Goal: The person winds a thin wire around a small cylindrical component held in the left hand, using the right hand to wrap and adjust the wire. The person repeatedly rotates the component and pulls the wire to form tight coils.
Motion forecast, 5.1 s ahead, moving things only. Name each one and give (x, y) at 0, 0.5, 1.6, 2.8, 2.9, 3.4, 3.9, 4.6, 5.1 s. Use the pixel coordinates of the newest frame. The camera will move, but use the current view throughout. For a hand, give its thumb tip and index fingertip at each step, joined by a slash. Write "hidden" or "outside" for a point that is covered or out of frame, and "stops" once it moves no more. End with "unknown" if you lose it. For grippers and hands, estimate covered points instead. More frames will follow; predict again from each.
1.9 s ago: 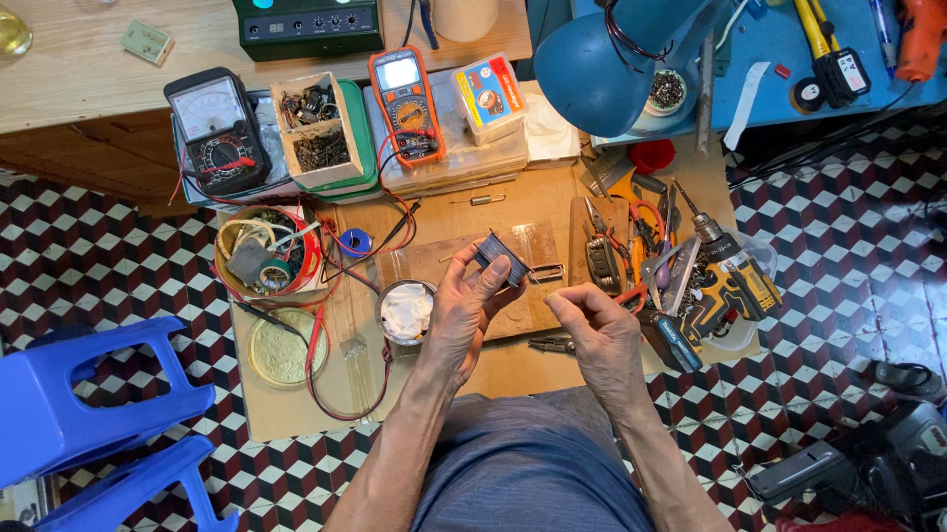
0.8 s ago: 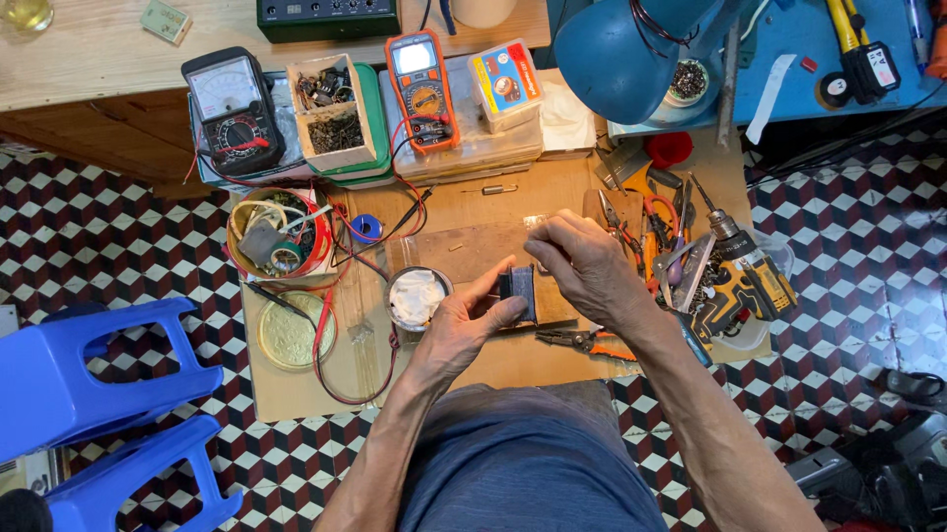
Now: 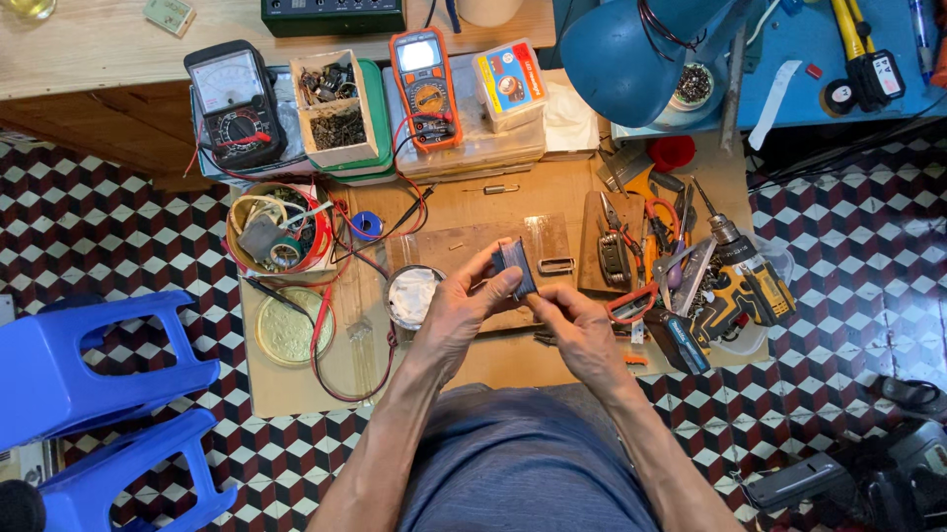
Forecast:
small black bobbin with wire coil: (513, 267) (515, 264) (529, 305) (518, 271) (520, 270) (526, 302) (524, 300) (515, 276) (506, 273)
thin copper wire: (527, 296) (536, 295) (538, 252) (537, 299) (537, 300) (539, 266) (536, 261) (535, 301) (525, 312)
left hand: (509, 276)/(511, 243) (514, 271)/(512, 239) (530, 321)/(523, 269) (521, 280)/(512, 245) (525, 281)/(512, 242) (527, 316)/(518, 270) (525, 314)/(518, 267) (515, 280)/(509, 253) (508, 277)/(499, 254)
right hand: (537, 304)/(529, 306) (541, 309)/(540, 308) (543, 232)/(544, 236) (543, 311)/(536, 316) (543, 310)/(538, 315) (542, 255)/(542, 255) (540, 249)/(537, 256) (542, 311)/(537, 313) (540, 318)/(536, 320)

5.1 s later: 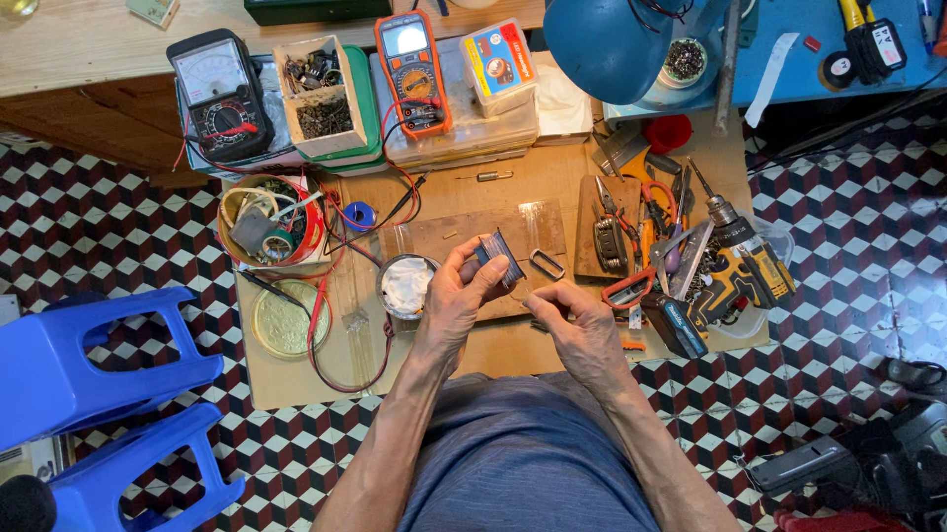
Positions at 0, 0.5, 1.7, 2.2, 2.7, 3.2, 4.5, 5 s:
small black bobbin with wire coil: (499, 259) (498, 263) (509, 290) (497, 265) (499, 263) (498, 263) (496, 274) (490, 264)
thin copper wire: (518, 297) (517, 298) (518, 258) (518, 300) (520, 297) (512, 298) (517, 275) (510, 294)
left hand: (499, 263)/(491, 240) (503, 271)/(490, 240) (505, 300)/(509, 261) (493, 270)/(491, 245) (494, 268)/(490, 245) (505, 274)/(490, 241) (493, 275)/(498, 247) (487, 268)/(487, 244)
right hand: (533, 303)/(530, 305) (532, 304)/(531, 307) (523, 253)/(520, 263) (531, 302)/(524, 305) (531, 303)/(528, 305) (524, 309)/(523, 309) (521, 280)/(515, 286) (522, 305)/(518, 307)

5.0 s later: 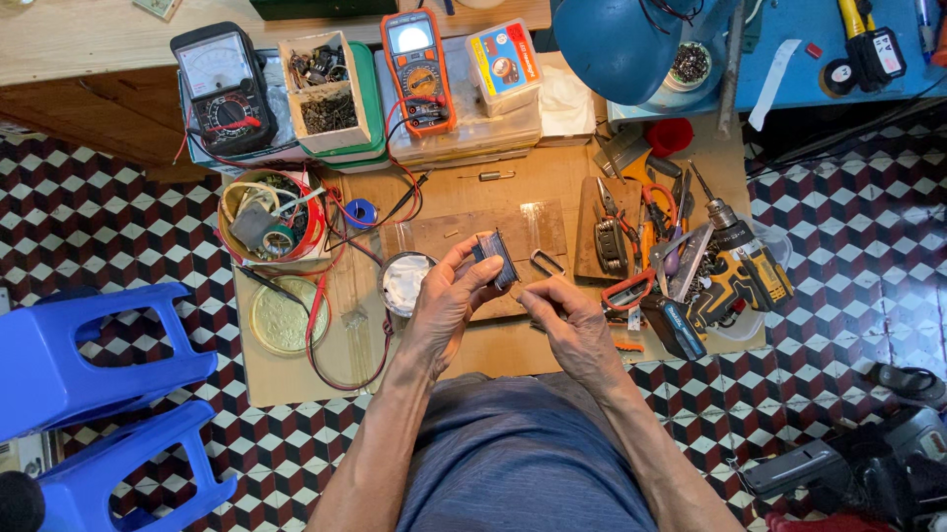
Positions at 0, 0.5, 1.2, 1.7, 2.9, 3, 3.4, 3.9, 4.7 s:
small black bobbin with wire coil: (496, 259) (494, 258) (493, 257) (504, 279) (507, 286) (504, 271) (492, 257) (493, 256) (494, 268)
thin copper wire: (515, 290) (516, 286) (515, 288) (516, 255) (518, 253) (519, 261) (516, 281) (515, 281) (509, 255)
left hand: (493, 262)/(492, 239) (491, 261)/(489, 234) (494, 260)/(488, 232) (511, 291)/(501, 251) (508, 294)/(506, 257) (500, 277)/(498, 246) (488, 260)/(486, 236) (491, 259)/(486, 236) (502, 279)/(488, 239)
right hand: (527, 300)/(522, 303) (527, 302)/(526, 304) (528, 300)/(524, 303) (522, 257)/(526, 261) (524, 249)/(519, 257) (524, 264)/(520, 270) (527, 289)/(524, 292) (525, 291)/(522, 296) (515, 261)/(515, 264)

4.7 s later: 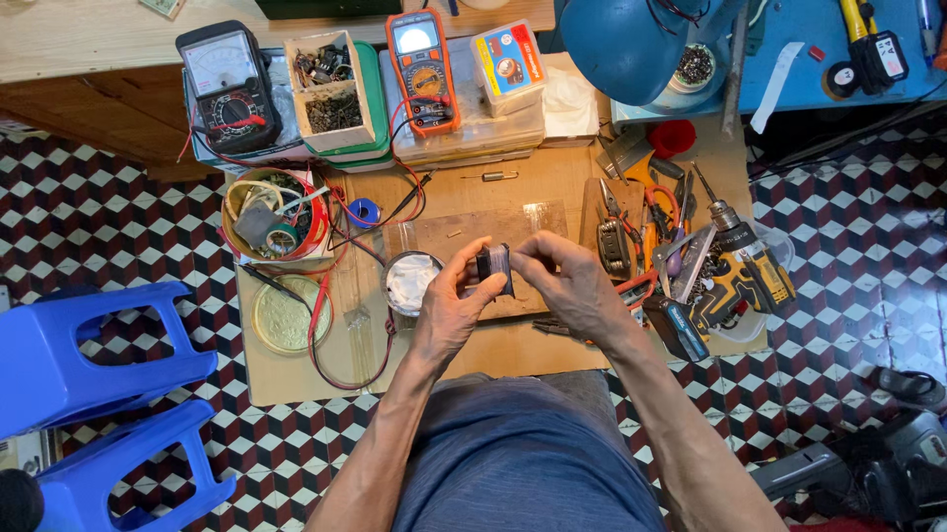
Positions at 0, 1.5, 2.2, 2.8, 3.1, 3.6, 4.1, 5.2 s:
thin copper wire: (511, 256) (518, 258) (521, 280) (519, 280) (520, 279) (509, 253) (508, 252) (515, 265)
left hand: (503, 279)/(489, 240) (493, 272)/(498, 241) (488, 257)/(489, 232) (489, 257)/(487, 233) (498, 262)/(485, 231) (502, 286)/(490, 246) (499, 292)/(491, 255) (486, 282)/(496, 255)
right hand: (516, 262)/(517, 264) (524, 262)/(521, 273) (531, 291)/(528, 299) (529, 291)/(526, 295) (527, 288)/(524, 295) (515, 254)/(520, 256) (511, 249)/(517, 250) (523, 263)/(520, 273)

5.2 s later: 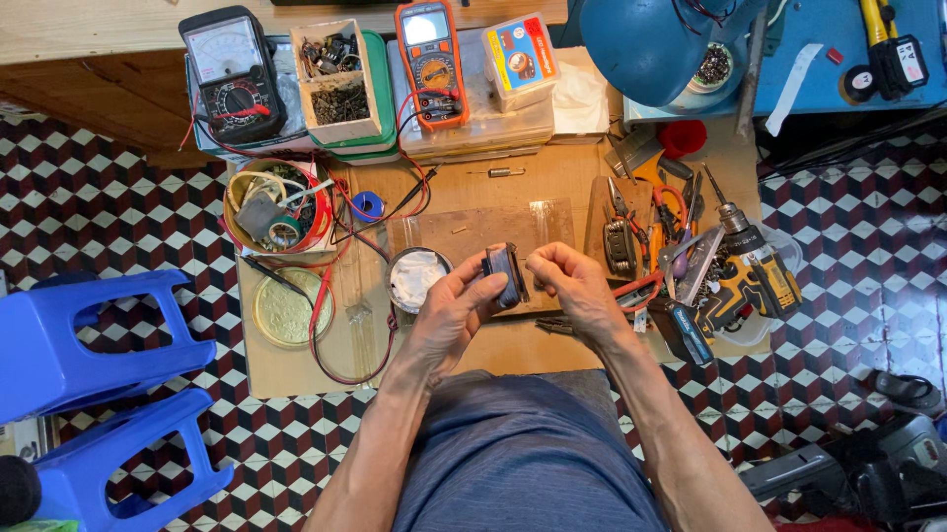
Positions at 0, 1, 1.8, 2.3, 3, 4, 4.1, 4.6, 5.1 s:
small black bobbin with wire coil: (505, 275) (504, 267) (518, 256) (522, 254) (519, 245) (512, 235) (501, 236) (511, 266) (511, 269)
thin copper wire: (524, 260) (528, 285) (530, 274) hidden hidden (528, 251) (525, 249) (523, 228) (525, 228)
left hand: (496, 277)/(506, 250) (497, 266)/(499, 252) (530, 271)/(505, 245) (519, 268)/(512, 237) (519, 258)/(509, 227) (517, 252)/(493, 227) (506, 253)/(483, 229) (512, 275)/(503, 256) (512, 270)/(504, 258)
right hand: (532, 258)/(529, 268) (538, 292)/(534, 298) (536, 281)/(530, 287) (532, 272)/(531, 277) (530, 263)/(530, 259) (534, 260)/(540, 265) (535, 262)/(538, 262) (526, 224)/(534, 219) (529, 222)/(538, 219)

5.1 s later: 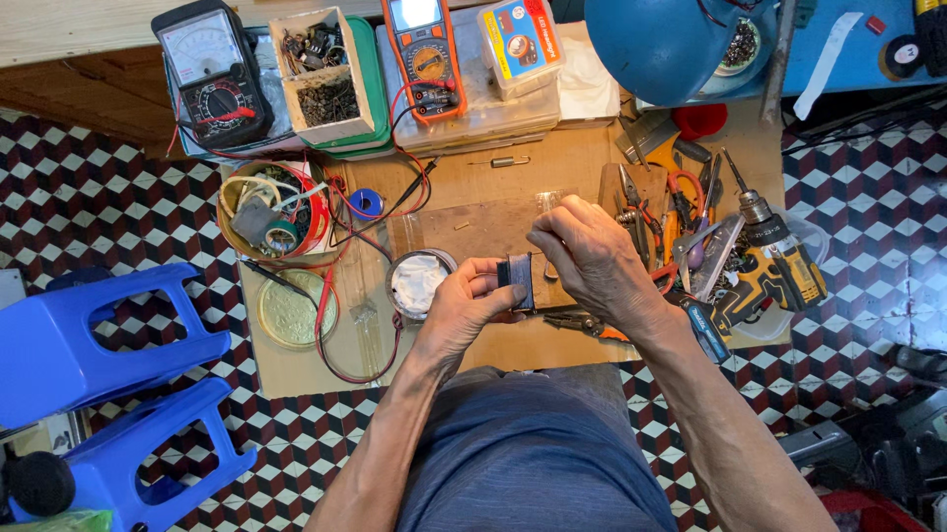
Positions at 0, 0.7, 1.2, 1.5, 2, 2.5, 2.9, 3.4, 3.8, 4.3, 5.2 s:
small black bobbin with wire coil: (516, 282) (518, 284) (527, 300) (529, 301) (519, 291) (509, 275) (512, 272) (515, 275) (522, 276) (528, 280) (538, 311)
thin copper wire: (530, 245) (533, 247) (542, 265) (544, 266) (537, 285) (537, 287) (537, 288) (537, 291) (546, 289) (555, 283) (568, 295)
left hand: (517, 286)/(509, 268) (520, 296)/(510, 272) (527, 320)/(517, 282) (530, 323)/(522, 284) (511, 307)/(513, 268) (491, 279)/(511, 260) (496, 272)/(511, 261) (500, 272)/(510, 268) (509, 273)/(517, 274) (521, 283)/(524, 270) (546, 326)/(536, 294)
right hand: (533, 239)/(544, 235) (534, 241)/(543, 239) (545, 253)/(549, 251) (546, 255)/(550, 254) (544, 289)/(544, 294) (549, 289)/(551, 289) (548, 290)/(550, 292) (547, 300)/(549, 302) (556, 295)/(556, 300) (565, 287)/(562, 294) (577, 303)/(572, 306)

